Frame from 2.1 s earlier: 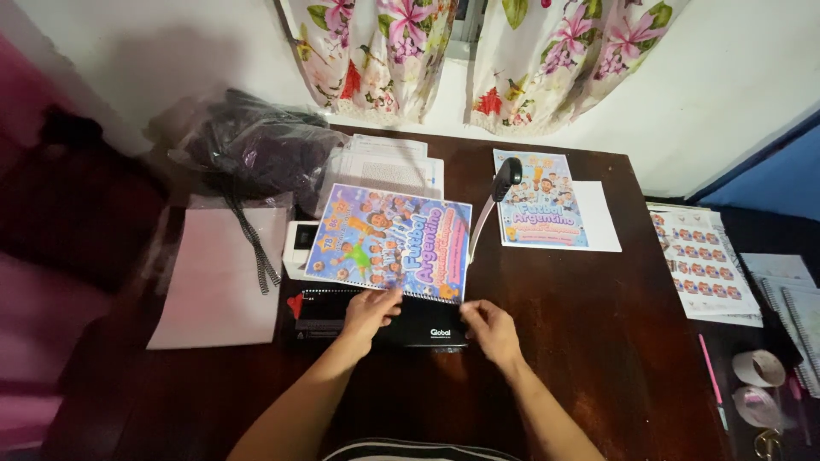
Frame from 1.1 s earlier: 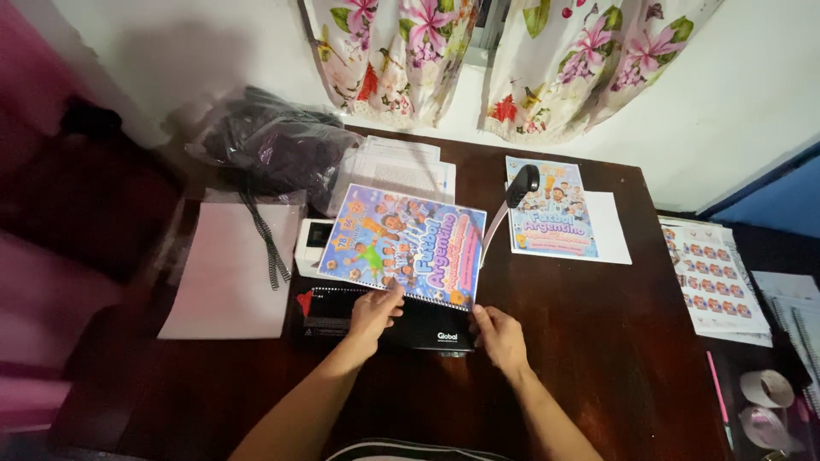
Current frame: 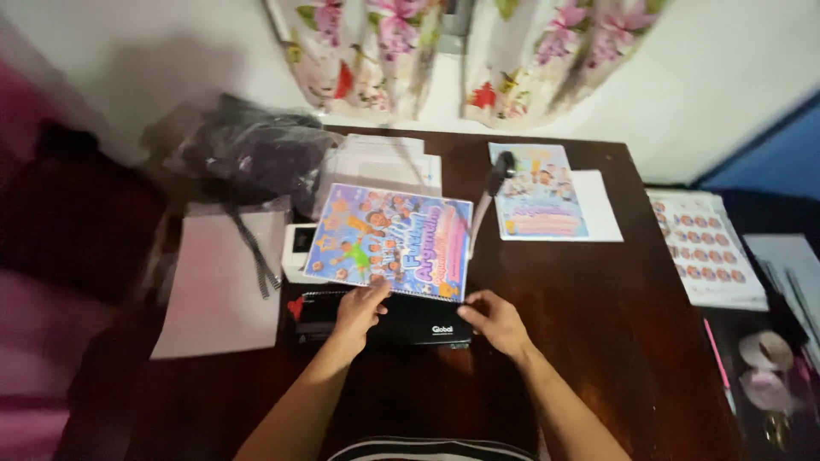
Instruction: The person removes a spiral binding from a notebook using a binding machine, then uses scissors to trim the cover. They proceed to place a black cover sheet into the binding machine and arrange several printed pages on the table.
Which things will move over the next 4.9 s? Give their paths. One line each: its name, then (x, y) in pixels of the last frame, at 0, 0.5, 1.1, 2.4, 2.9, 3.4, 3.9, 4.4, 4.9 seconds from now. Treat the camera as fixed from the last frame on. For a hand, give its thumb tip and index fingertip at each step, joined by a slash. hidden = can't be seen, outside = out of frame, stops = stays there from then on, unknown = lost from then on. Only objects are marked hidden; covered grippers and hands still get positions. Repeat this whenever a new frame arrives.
right hand: (462, 309)/(467, 306) (468, 301)/(470, 307) (466, 305)/(471, 301) (475, 290)/(475, 302) (467, 297)/(471, 294) (469, 298)/(473, 299) (475, 299)/(484, 273) (473, 293)/(473, 301) (472, 291)/(472, 305)

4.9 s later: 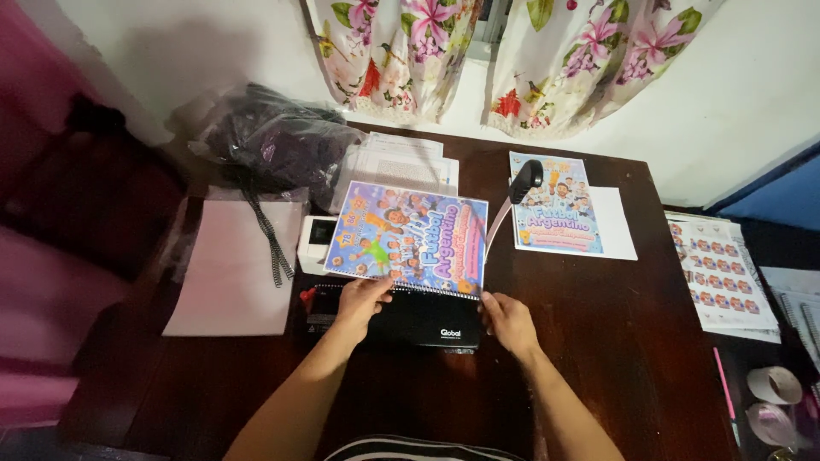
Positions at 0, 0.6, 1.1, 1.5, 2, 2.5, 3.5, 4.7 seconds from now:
colorful spiral-bound Futbol Argentino notebook: (409, 239) (404, 241) (383, 238) (386, 242) (407, 242) stops
left hand: (390, 279)/(388, 285) (384, 282)/(380, 289) (362, 267)/(360, 265) (360, 274)/(358, 268) (378, 288)/(380, 292) (383, 289)/(383, 286) (377, 284)/(377, 293) (372, 291)/(372, 290)
right hand: (483, 296)/(481, 310) (476, 304)/(478, 312) (469, 292)/(466, 318) (465, 297)/(466, 318) (475, 300)/(470, 312) (477, 297)/(469, 301) (472, 291)/(469, 297) (465, 307)/(467, 294)

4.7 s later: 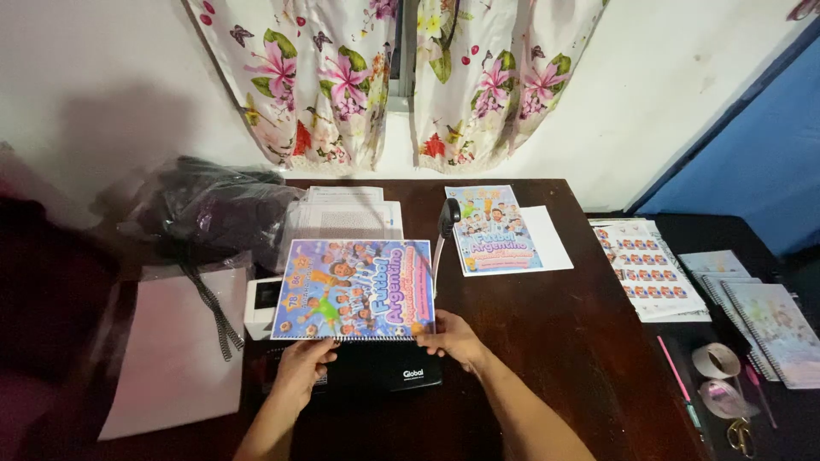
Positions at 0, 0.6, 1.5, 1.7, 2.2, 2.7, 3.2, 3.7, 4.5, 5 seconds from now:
left hand: (328, 340)/(329, 340) (326, 333)/(326, 341) (326, 335)/(327, 335) (325, 337)/(325, 333) (319, 335)/(319, 334) (317, 328)/(319, 337) (313, 336)/(313, 335) (312, 333)/(313, 344) (308, 337)/(308, 335) (307, 337)/(306, 342)

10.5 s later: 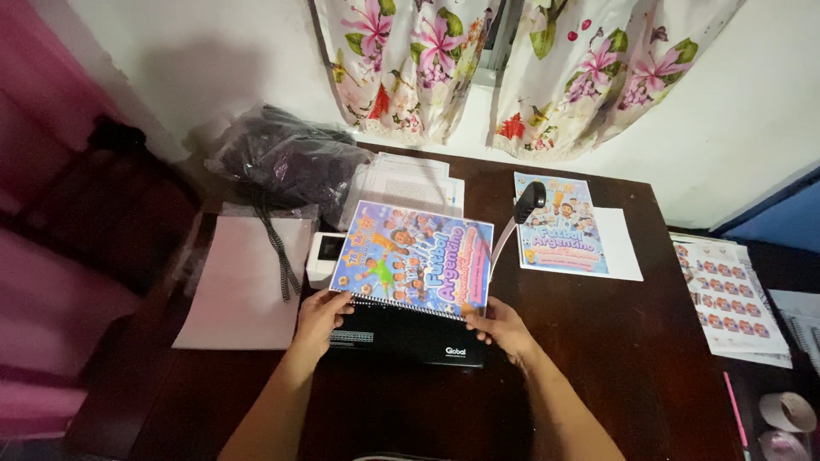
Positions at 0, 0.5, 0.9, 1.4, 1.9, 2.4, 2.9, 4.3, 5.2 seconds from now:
colorful spiral-bound Futbol Argentino notebook: (414, 259) (414, 261) (414, 259) (411, 259) (413, 259) (412, 260) (412, 261) (386, 272) (428, 387)
left hand: (348, 292)/(349, 293) (343, 287)/(343, 296) (343, 285)/(343, 299) (341, 293)/(343, 292) (339, 289)/(339, 294) (338, 289)/(340, 288) (339, 292)/(339, 294) (337, 274)/(336, 269) (413, 325)/(410, 298)
right hand: (464, 317)/(466, 309) (468, 309)/(464, 310) (471, 306)/(467, 309) (465, 318)/(468, 309) (468, 313)/(468, 309) (467, 309)/(465, 311) (466, 321)/(468, 313) (435, 374)/(430, 352) (487, 370)/(502, 349)

